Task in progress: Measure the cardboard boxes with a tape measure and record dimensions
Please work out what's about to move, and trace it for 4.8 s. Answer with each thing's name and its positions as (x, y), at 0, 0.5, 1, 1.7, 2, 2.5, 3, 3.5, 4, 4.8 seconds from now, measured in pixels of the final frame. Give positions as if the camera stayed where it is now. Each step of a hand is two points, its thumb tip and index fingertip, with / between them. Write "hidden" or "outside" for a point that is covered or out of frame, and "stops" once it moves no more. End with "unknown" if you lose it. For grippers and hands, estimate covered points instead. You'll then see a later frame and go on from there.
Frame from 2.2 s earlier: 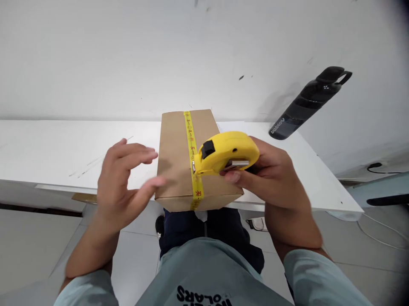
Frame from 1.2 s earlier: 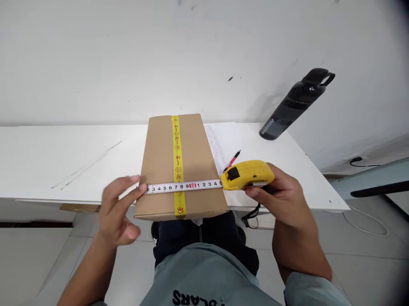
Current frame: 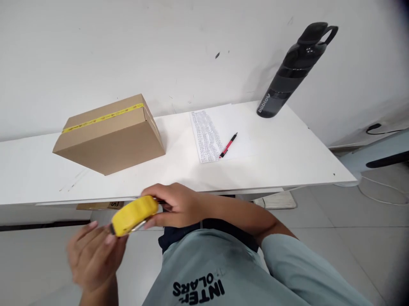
yellow tape measure: (135, 216) (200, 183) (203, 178) (206, 180) stops
red and black pen: (228, 145) (228, 145) (226, 147) (248, 147) (247, 147) (245, 149) (246, 149) (247, 147) (244, 145) (244, 144)
left hand: (126, 222)/(120, 233) (205, 192)/(198, 173) (208, 185)/(204, 167) (210, 187)/(207, 170) stops
right hand: (140, 233)/(135, 201) (203, 183)/(198, 187) (242, 138)/(235, 137) (225, 150)/(226, 154) (225, 151)/(226, 156) (224, 153)/(226, 157) (225, 152)/(227, 157) stops

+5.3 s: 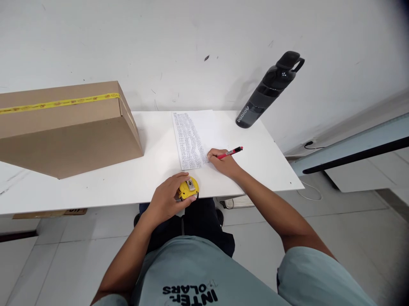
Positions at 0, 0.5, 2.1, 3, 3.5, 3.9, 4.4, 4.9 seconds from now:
cardboard box with yellow tape: (69, 129) (69, 129) (69, 129) (69, 129) (69, 146) (92, 153) (103, 163) (114, 179)
yellow tape measure: (188, 189) (187, 190) (196, 209) (147, 102) (132, 109) (155, 116) (173, 123) (190, 128)
red and black pen: (226, 154) (237, 154) (206, 185) stops
left hand: (192, 197)/(190, 179) (190, 198)/(188, 180) outside/(33, 191) outside outside outside/(4, 157) outside/(32, 167) outside/(23, 206)
right hand: (210, 158)/(211, 162) (212, 151)/(213, 155) (195, 208)/(196, 189) (148, 97)/(152, 82) (127, 108)/(129, 90) (153, 113)/(153, 95) (177, 121)/(176, 103) (181, 126)/(193, 107)

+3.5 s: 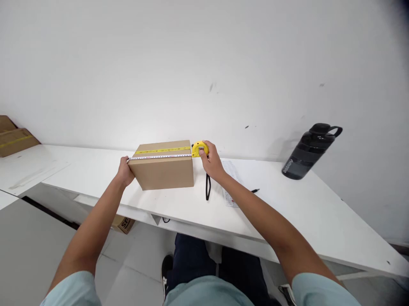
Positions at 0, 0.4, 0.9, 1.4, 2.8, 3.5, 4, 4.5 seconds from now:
cardboard box with yellow tape: (162, 165) (173, 171) (179, 176) (186, 185) (188, 179) stops
yellow tape measure: (200, 150) (213, 154) (225, 159) (236, 162) (262, 177) (236, 187) (238, 181) (235, 183)
left hand: (129, 156)/(135, 159) (138, 164)/(144, 164) (144, 172)/(152, 171) (150, 177)/(146, 186) (147, 237)/(137, 241) (216, 144)/(213, 148) (214, 146)/(211, 149) (213, 147)/(201, 151)
right hand: (200, 149)/(201, 141) (214, 152)/(214, 144) (228, 158)/(228, 148) (230, 160)/(239, 151) (256, 183)/(263, 164) (230, 178)/(227, 170) (232, 174)/(231, 166) (228, 175)/(227, 166)

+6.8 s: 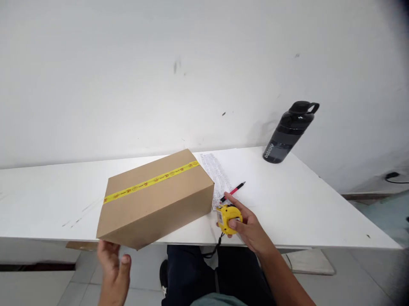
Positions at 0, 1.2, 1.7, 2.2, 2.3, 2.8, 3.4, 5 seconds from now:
cardboard box with yellow tape: (155, 199) (162, 188) stops
yellow tape measure: (229, 219) (189, 290) (165, 305) (201, 301) (224, 260) (231, 213) (220, 213) (263, 248)
right hand: (223, 215)/(224, 193) outside/(197, 273) outside/(172, 264) outside/(206, 303) (223, 276)/(235, 270) (232, 224)/(234, 218) (229, 221)/(230, 210) (273, 250)/(282, 212)

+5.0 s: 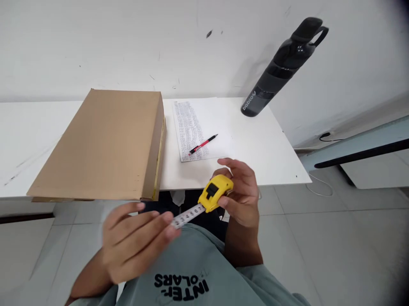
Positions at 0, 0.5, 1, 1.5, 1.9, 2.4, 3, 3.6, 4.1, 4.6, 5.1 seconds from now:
yellow tape measure: (215, 192) (199, 201) (198, 188) (196, 175) (196, 175) (198, 177) (196, 175) (194, 171) stops
red and black pen: (203, 144) (203, 144) (202, 143) (225, 147) stops
right hand: (224, 193)/(240, 158) (200, 208)/(201, 184) (216, 138)/(209, 133) (207, 140)/(207, 138) (200, 141)/(203, 153) (200, 145)/(208, 155) (199, 145)/(205, 156) (200, 143)/(205, 155) (200, 144)/(208, 155) stops

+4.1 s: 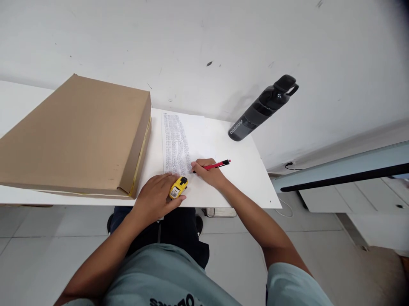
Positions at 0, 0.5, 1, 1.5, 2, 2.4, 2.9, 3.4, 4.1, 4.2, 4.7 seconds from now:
left hand: (182, 196)/(180, 178) (182, 196)/(180, 179) (182, 196)/(180, 179) (182, 196)/(180, 179) (182, 197)/(180, 179) (182, 197)/(180, 179) (179, 194)/(180, 174) (176, 192)/(177, 178) (175, 193)/(178, 177) (173, 193)/(177, 177) (170, 196)/(176, 181)

